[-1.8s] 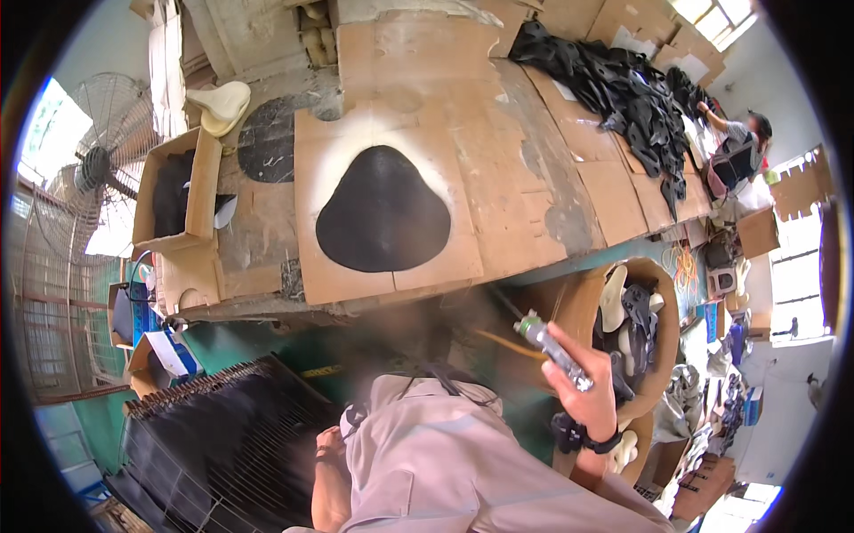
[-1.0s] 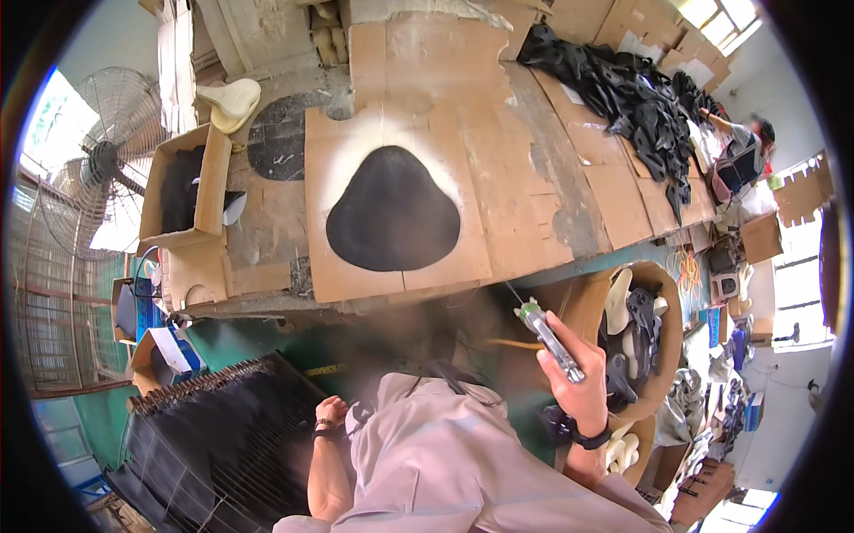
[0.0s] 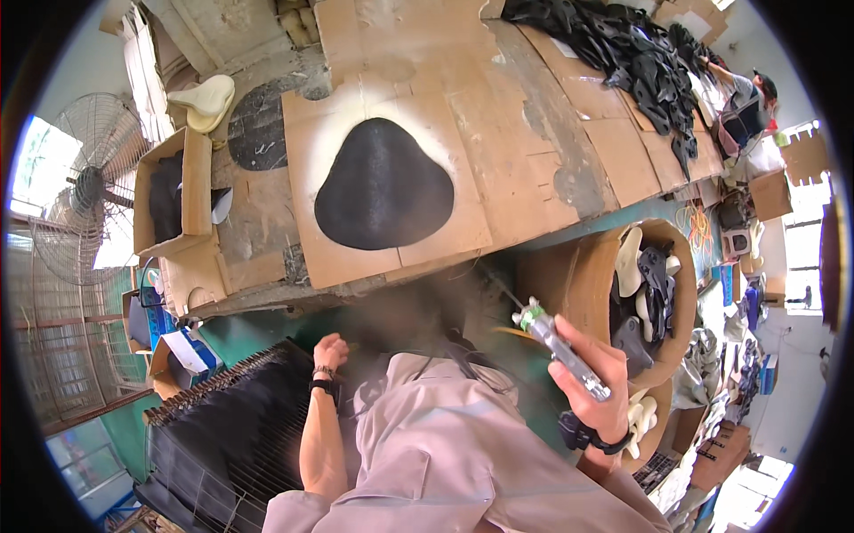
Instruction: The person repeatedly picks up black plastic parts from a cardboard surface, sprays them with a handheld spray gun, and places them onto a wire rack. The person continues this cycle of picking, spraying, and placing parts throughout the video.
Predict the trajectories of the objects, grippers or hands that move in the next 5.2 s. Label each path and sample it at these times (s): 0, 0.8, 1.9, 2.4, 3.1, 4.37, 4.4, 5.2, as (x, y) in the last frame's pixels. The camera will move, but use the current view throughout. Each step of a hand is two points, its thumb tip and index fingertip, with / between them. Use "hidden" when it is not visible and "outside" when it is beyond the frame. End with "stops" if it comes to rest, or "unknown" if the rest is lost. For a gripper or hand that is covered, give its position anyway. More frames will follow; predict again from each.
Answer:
metal spray gun with green collar: (560, 349) (574, 366) (415, 338) (359, 377) (438, 347) (543, 331) (528, 336) (536, 334)
black saddle cover: (383, 188) (393, 184) hidden outside hidden hidden hidden hidden
left hand: (340, 341)/(338, 335) (338, 241)/(326, 231) (142, 531)/(134, 524) outside outside (347, 397)/(351, 397) (347, 396)/(350, 396) (345, 379)/(345, 376)
right hand: (556, 371)/(559, 324) (568, 382)/(578, 339) (425, 356)/(396, 332) (372, 384)/(340, 369) (450, 364)/(427, 326) (542, 347)/(543, 303) (529, 356)/(527, 311) (528, 352)/(530, 312)

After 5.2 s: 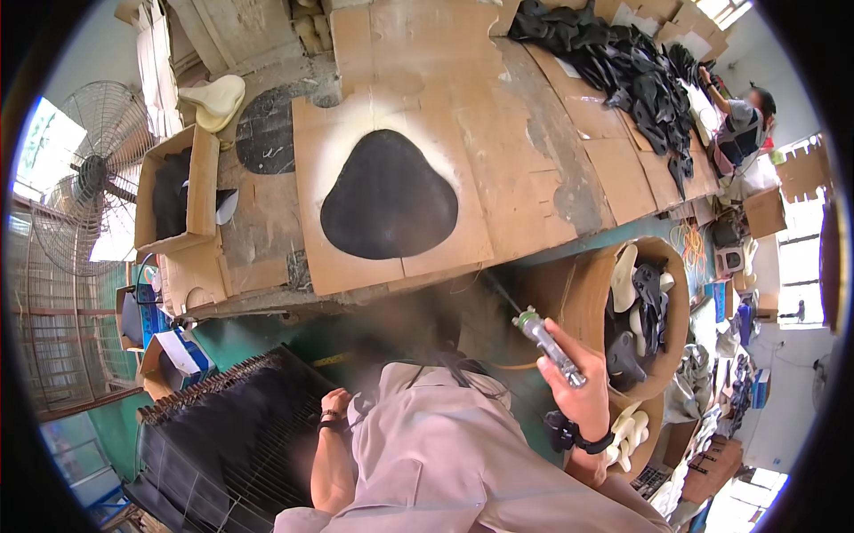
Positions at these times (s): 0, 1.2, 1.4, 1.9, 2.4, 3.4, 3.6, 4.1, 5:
metal spray gun with green collar: (550, 348) (533, 350) (543, 351) (514, 373) (541, 383) (511, 315) (494, 308) (461, 373) (426, 418)
black saddle cover: (388, 199) (388, 199) (388, 199) (388, 199) (384, 197) (266, 244) (218, 394) hidden outside
left hand: (343, 390)/(343, 387) (335, 371)/(339, 373) (335, 365)/(336, 363) (338, 335)/(337, 329) (336, 242)/(327, 234) (204, 304)/(201, 266) (201, 421)/(188, 392) unknown
right hand: (542, 365)/(545, 326) (524, 371)/(536, 324) (535, 366)/(548, 324) (506, 394)/(518, 349) (530, 399)/(545, 355) (516, 327)/(505, 295) (505, 326)/(487, 296) (474, 384)/(444, 368) (439, 424)/(409, 414)

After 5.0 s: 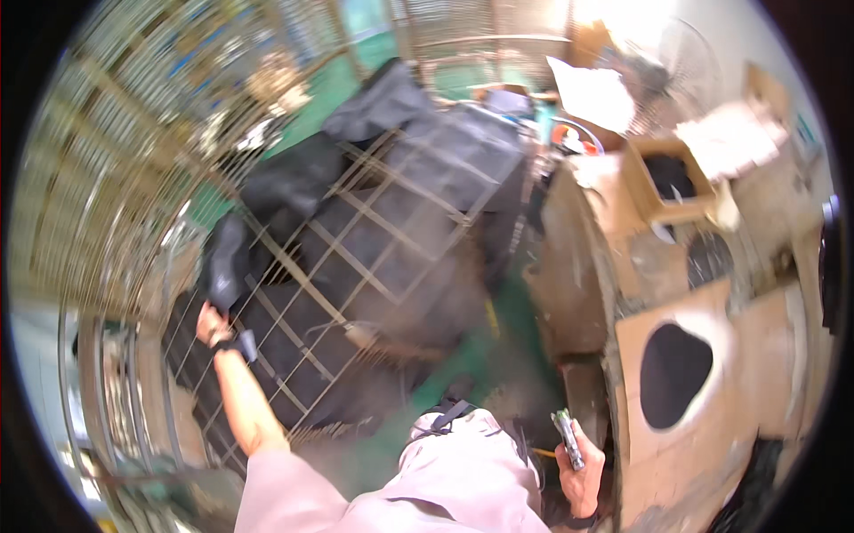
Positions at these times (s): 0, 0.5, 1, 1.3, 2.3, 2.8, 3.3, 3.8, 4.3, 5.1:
metal spray gun with green collar: (568, 438) (610, 484) outside (658, 512) (661, 512) (668, 498) (662, 499) (656, 497) (645, 520) (625, 518)
right hand: (561, 450)/(573, 424) (597, 493)/(623, 474) outside/(662, 526) (642, 518)/(676, 502) (653, 511)/(671, 507) (655, 501)/(683, 488) (649, 502)/(675, 492) (647, 501)/(671, 489) (639, 519)/(657, 512) (617, 517)/(636, 514)

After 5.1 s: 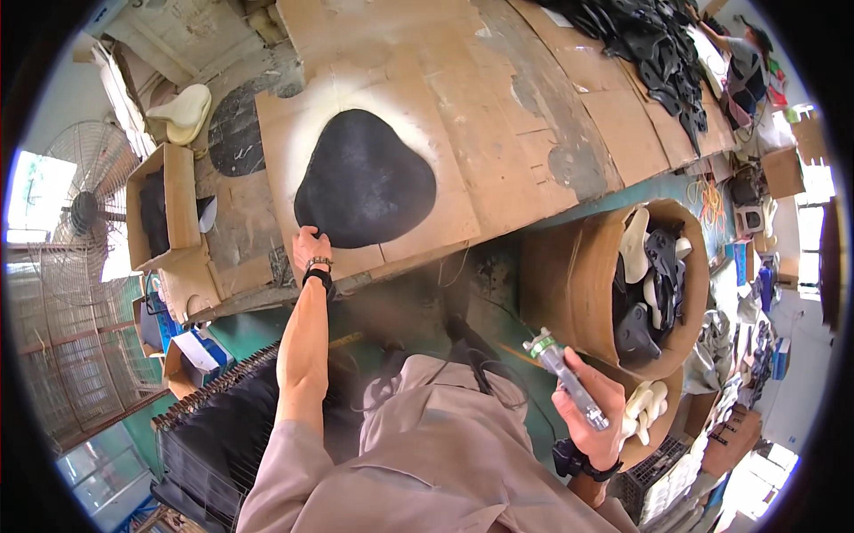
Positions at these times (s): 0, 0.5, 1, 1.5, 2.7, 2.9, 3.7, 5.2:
metal spray gun with green collar: (566, 380) (568, 341) (515, 325) (447, 438) (404, 493) (409, 491) (578, 433) (616, 395)
black saddle cover: (364, 183) (361, 170) (164, 416) outside outside outside hidden hidden
left hand: (322, 238)/(312, 230) (289, 189)/(289, 190) (178, 498)/(141, 464) unknown
right hand: (557, 395)/(568, 352) (562, 356)/(570, 314) (523, 337)/(499, 305) (464, 446)/(430, 432) (423, 496)/(393, 491) (424, 492)/(392, 489) (578, 446)/(571, 418) (605, 409)/(619, 370)

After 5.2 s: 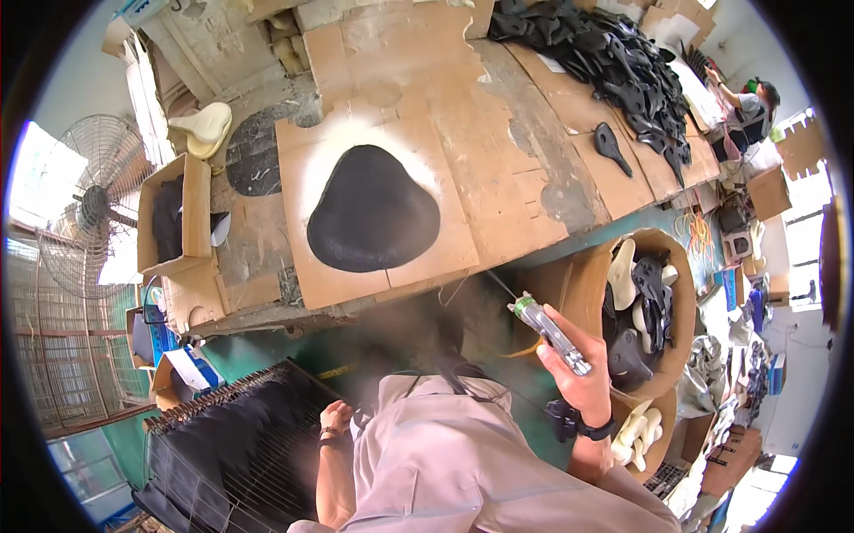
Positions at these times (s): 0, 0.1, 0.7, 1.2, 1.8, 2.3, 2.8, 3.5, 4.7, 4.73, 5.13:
metal spray gun with green collar: (550, 334) (539, 322) (517, 319) (514, 343) (525, 354) (549, 343) (538, 369) (535, 345) (368, 410) (367, 413) (366, 421)
black saddle cover: (372, 213) (372, 213) (372, 213) (372, 213) (372, 213) (372, 213) (372, 213) (371, 204) outside outside outside
left hand: (344, 403)/(341, 400) (342, 401)/(340, 398) (348, 417)/(345, 414) (341, 400)/(340, 397) (345, 401)/(343, 396) (338, 381)/(338, 379) (329, 271)/(322, 267) (319, 222)/(319, 224) outside outside outside
right hand: (543, 349)/(548, 312) (533, 336)/(539, 298) (511, 339)/(511, 293) (511, 365)/(508, 321) (523, 377)/(520, 330) (537, 359)/(544, 321) (530, 386)/(538, 350) (532, 359)/(534, 326) (384, 409)/(358, 409) (382, 413)/(356, 412) (381, 422)/(353, 423)

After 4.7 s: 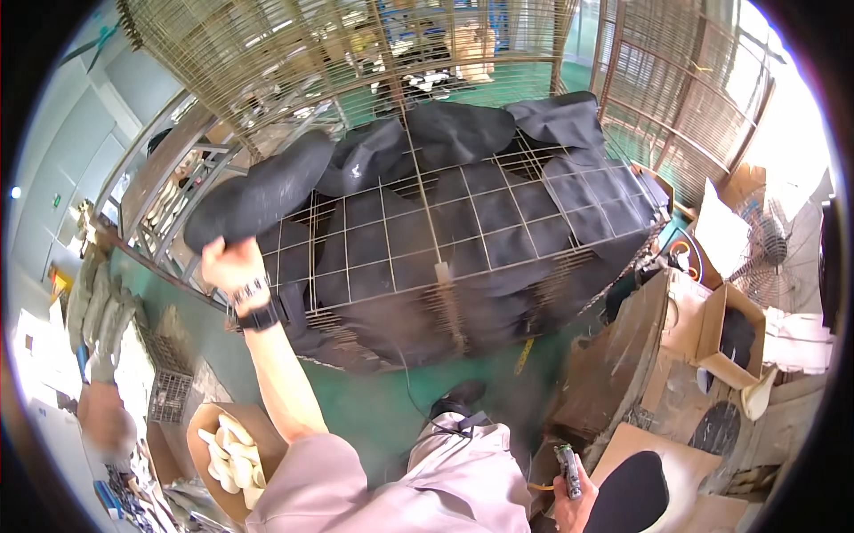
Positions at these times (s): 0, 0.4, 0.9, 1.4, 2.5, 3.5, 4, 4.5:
metal spray gun with green collar: (568, 470) (562, 462) (562, 501) outside outside outside outside outside
black saddle cover: (260, 195) (269, 266) (288, 283) hidden hidden hidden hidden hidden
left hand: (222, 237)/(218, 214) (284, 306)/(248, 312) (473, 359)/(482, 330) (480, 377)/(484, 376) (507, 363)/(508, 361) (520, 373)/(521, 370) (535, 377)/(537, 375) (533, 378)/(534, 379)
right hand: (561, 482)/(573, 460) (554, 474)/(566, 448) (552, 507)/(572, 488) outside outside outside outside outside

